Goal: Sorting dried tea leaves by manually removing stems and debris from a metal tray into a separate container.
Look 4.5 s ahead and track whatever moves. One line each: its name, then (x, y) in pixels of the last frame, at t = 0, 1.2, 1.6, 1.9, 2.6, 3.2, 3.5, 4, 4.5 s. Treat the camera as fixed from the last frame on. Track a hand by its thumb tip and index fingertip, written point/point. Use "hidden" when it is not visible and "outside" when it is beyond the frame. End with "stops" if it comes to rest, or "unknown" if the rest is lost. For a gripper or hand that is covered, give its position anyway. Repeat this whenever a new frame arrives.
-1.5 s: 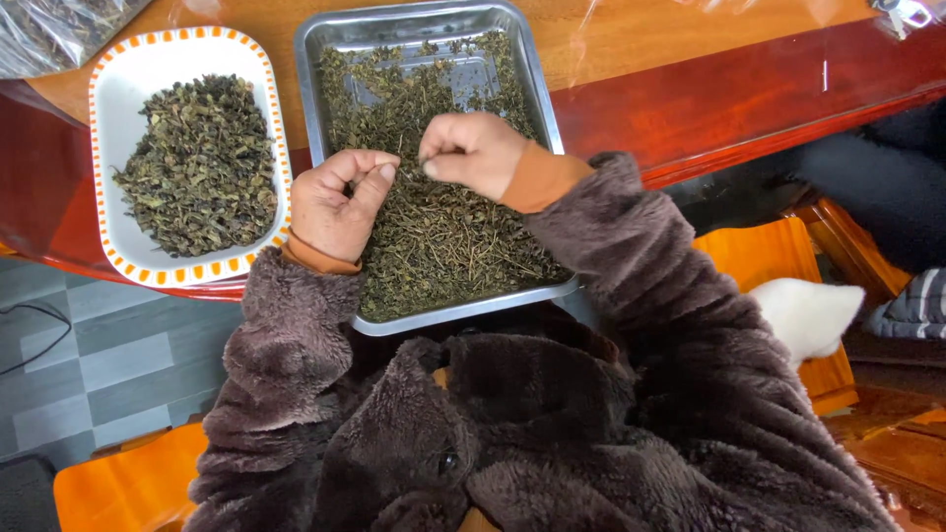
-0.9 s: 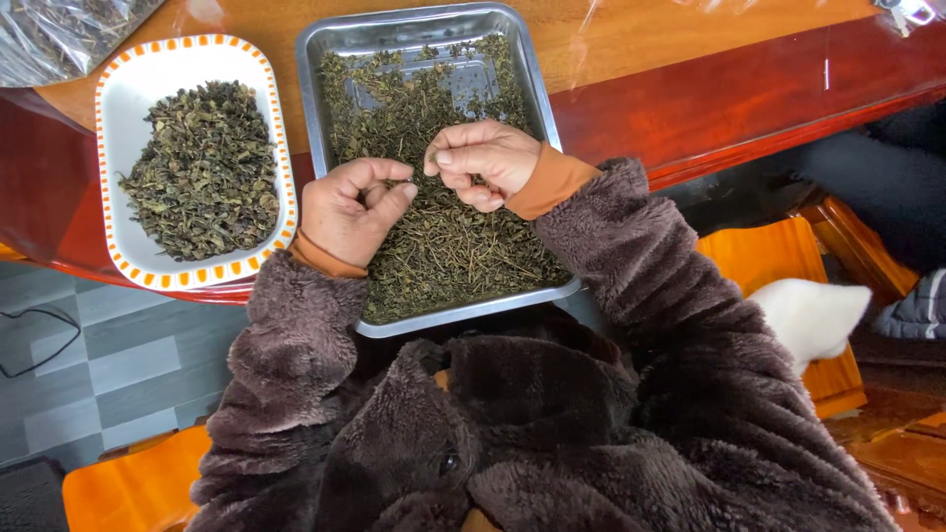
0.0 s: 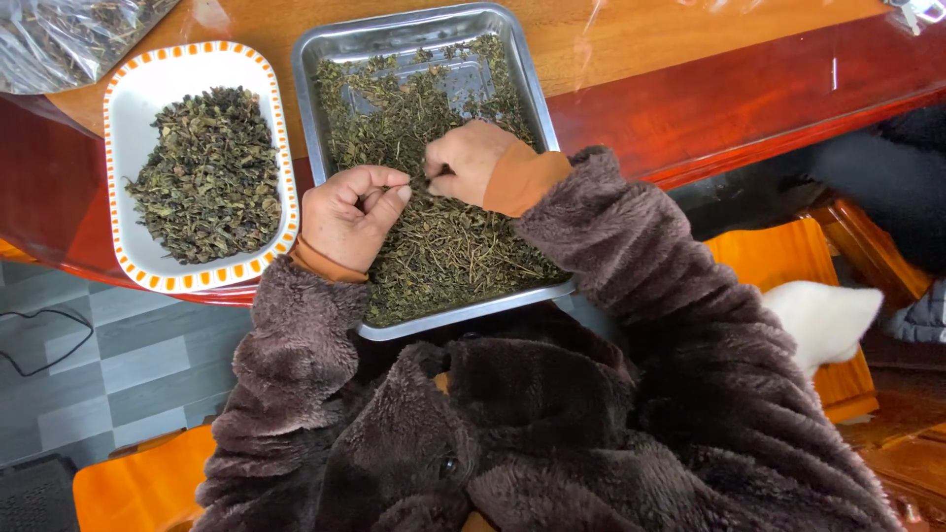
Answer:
left hand: (407, 190)/(408, 181) (392, 146)/(393, 145) (391, 148)/(391, 145) (393, 152)/(391, 142) (382, 133)/(386, 124) (443, 169)/(446, 153) (441, 175)/(445, 163) (438, 176)/(447, 170) (432, 157)/(431, 163)
right hand: (432, 188)/(435, 179) (453, 163)/(453, 156) (466, 117)/(472, 127) (472, 97)/(470, 87) (459, 123)/(452, 143) (475, 137)/(475, 146) (476, 141)/(474, 143) (469, 170)/(461, 166) (463, 161)/(475, 160)

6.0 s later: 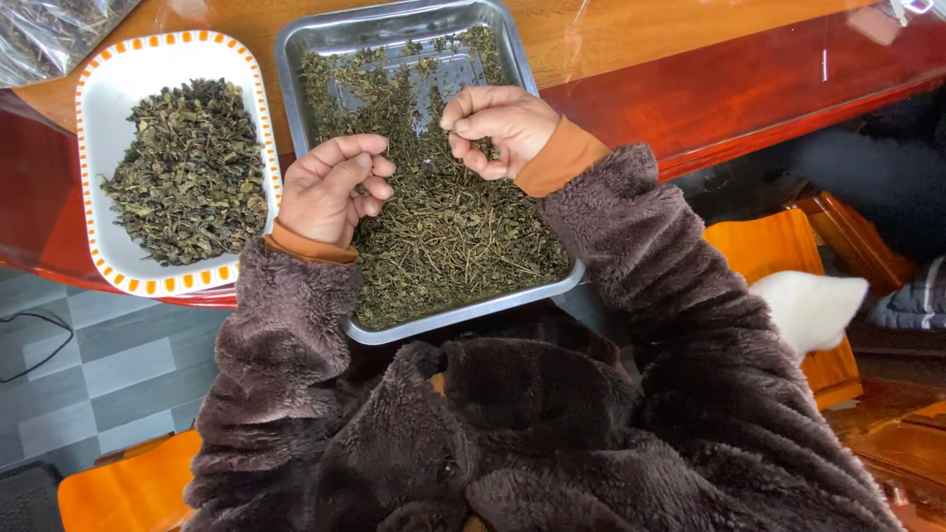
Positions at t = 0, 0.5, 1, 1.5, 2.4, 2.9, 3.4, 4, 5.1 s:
small handful of dried tea leaves: (359, 192) (340, 182) (337, 188) (333, 190) hidden hidden (349, 192) (352, 205) hidden
small handful of dried tea leaves: (485, 148) hidden hidden hidden (509, 141) hidden hidden hidden hidden
left hand: (371, 157)/(385, 141) (333, 131)/(361, 123) (330, 133)/(360, 124) (325, 133)/(355, 127) (370, 146)/(359, 144) (391, 148)/(379, 152) (344, 153)/(349, 154) (366, 177)/(362, 159) (441, 204)/(444, 189)
right hand: (458, 133)/(449, 128) (401, 110)/(407, 128) (401, 149)/(412, 160) (422, 178)/(419, 174) (485, 123)/(475, 118) (523, 143)/(499, 136) (436, 178)/(429, 174) (433, 210)/(425, 203) (463, 196)/(460, 193)

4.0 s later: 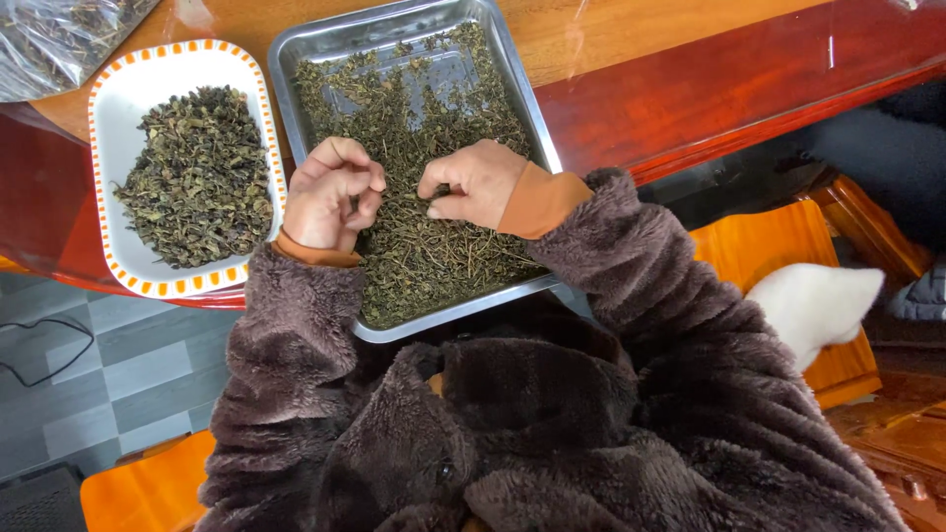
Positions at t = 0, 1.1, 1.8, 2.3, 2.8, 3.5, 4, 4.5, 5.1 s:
small handful of dried tea leaves: (353, 202) hidden hidden hidden hidden (318, 190) (310, 188) stops
left hand: (367, 175)/(361, 158) (441, 200)/(444, 185) (408, 185)/(410, 180) (397, 193)/(397, 184) (348, 150)/(364, 148) (356, 167)/(352, 149) (349, 162)/(347, 150) (342, 161)/(340, 151) (341, 161)/(338, 150)
right hand: (432, 206)/(425, 200) (462, 191)/(460, 188) (471, 192)/(466, 198) (467, 130)/(443, 130) (427, 177)/(411, 177) (379, 170)/(377, 168) (401, 124)/(414, 132) (375, 158)/(363, 147) (394, 140)/(394, 150)

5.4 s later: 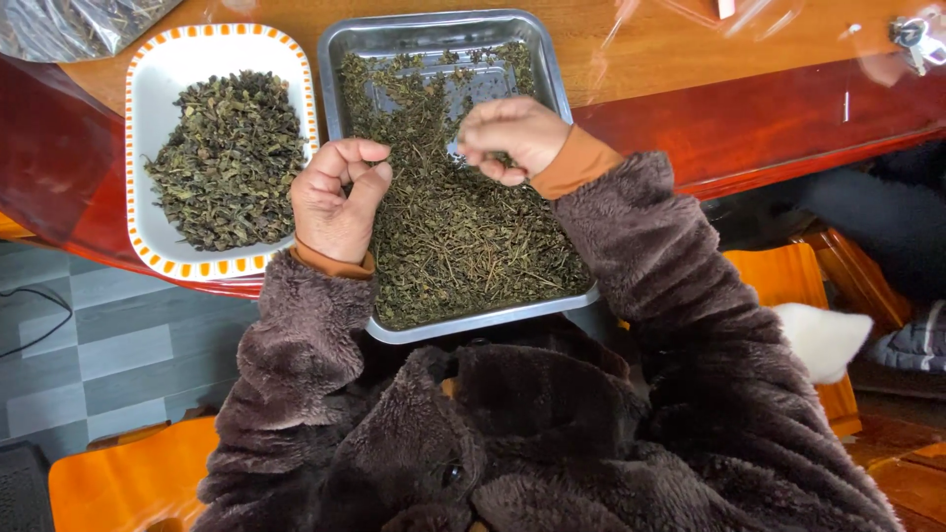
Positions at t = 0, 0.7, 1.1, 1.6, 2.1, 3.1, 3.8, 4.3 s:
small handful of dried tea leaves: (346, 188) (348, 188) (353, 186) hidden hidden hidden (378, 157) hidden
small handful of dried tea leaves: (500, 158) (503, 160) (525, 161) (554, 161) hidden hidden hidden (527, 158)
left hand: (385, 164)/(384, 152) (388, 163)/(387, 154) (394, 165)/(395, 159) (487, 178)/(487, 161) (462, 146)/(466, 153) (448, 158)/(454, 168) (371, 127)/(378, 130) (410, 143)/(420, 137)
right hand: (462, 140)/(461, 152) (468, 140)/(470, 145) (442, 156)/(442, 156) (536, 141)/(536, 137) (497, 163)/(488, 159) (471, 165)/(469, 171) (428, 173)/(437, 172) (511, 142)/(511, 137)

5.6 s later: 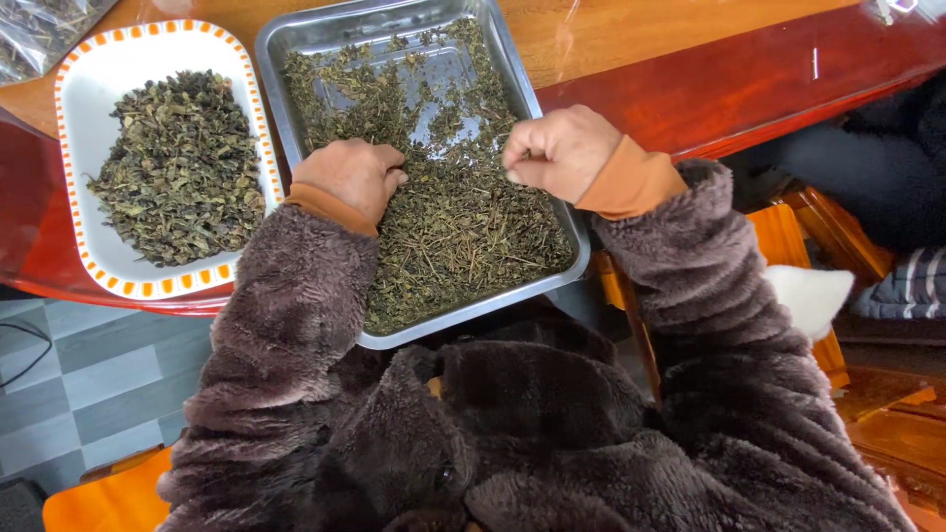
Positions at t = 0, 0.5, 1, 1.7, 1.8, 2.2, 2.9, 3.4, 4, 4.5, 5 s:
metal tray of tea leaves and stems: (420, 161) (420, 161) (420, 161) (420, 161) (420, 161) (420, 161) (420, 161) (420, 161) (420, 161) (438, 200) (428, 196)
small handful of dried tea leaves: hidden hidden hidden hidden hidden hidden (360, 178) (98, 128) hidden hidden hidden
small handful of dried tea leaves: hidden hidden hidden hidden hidden (501, 126) (493, 123) (232, 52) hidden hidden hidden
left hand: (395, 171)/(400, 168) (392, 171)/(386, 176) (394, 161)/(384, 160) (396, 158)/(385, 166) (396, 157)/(383, 163) (393, 149)/(378, 157) (357, 136)/(359, 143) (21, 84)/(35, 38) (161, 138)/(100, 94) (410, 217)/(382, 208) (339, 157)/(355, 132)
right hand: (508, 173)/(503, 174) (489, 203)/(486, 203) (457, 109)/(450, 117) (474, 119)/(459, 126) (461, 110)/(456, 115) (482, 103)/(483, 104) (469, 92)/(456, 101) outside (489, 72)/(528, 53) (530, 154)/(550, 148) (471, 133)/(472, 146)

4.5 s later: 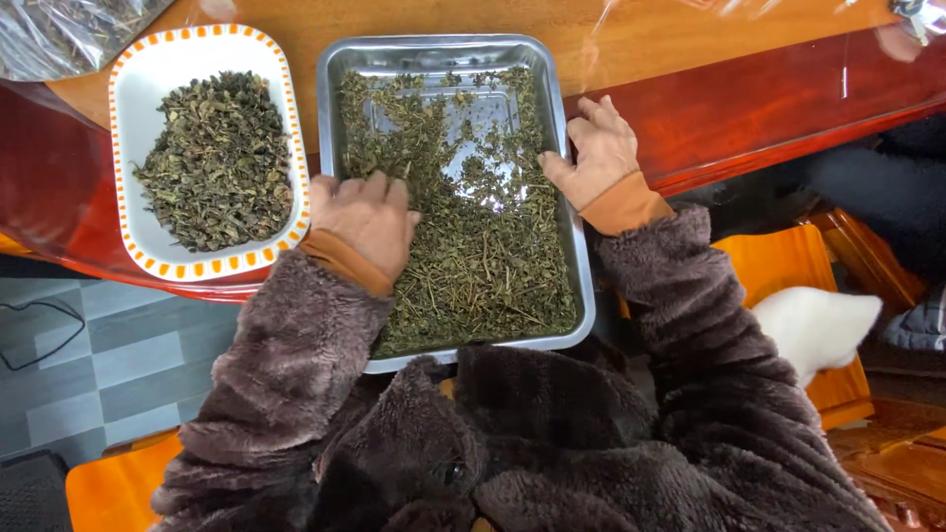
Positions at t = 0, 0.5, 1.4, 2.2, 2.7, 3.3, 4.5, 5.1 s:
left hand: (424, 214)/(398, 205) (359, 153)/(375, 130) (419, 195)/(425, 196) (420, 178)/(414, 187) (410, 175)/(415, 175) (401, 162)/(417, 150) (470, 218)/(468, 220) (429, 176)/(432, 179)
right hand: (546, 159)/(567, 154) (488, 136)/(488, 148) (489, 153)/(482, 149) (462, 191)/(468, 195) (486, 165)/(482, 165) (478, 199)/(481, 204) (515, 173)/(506, 168) (491, 196)/(489, 207)

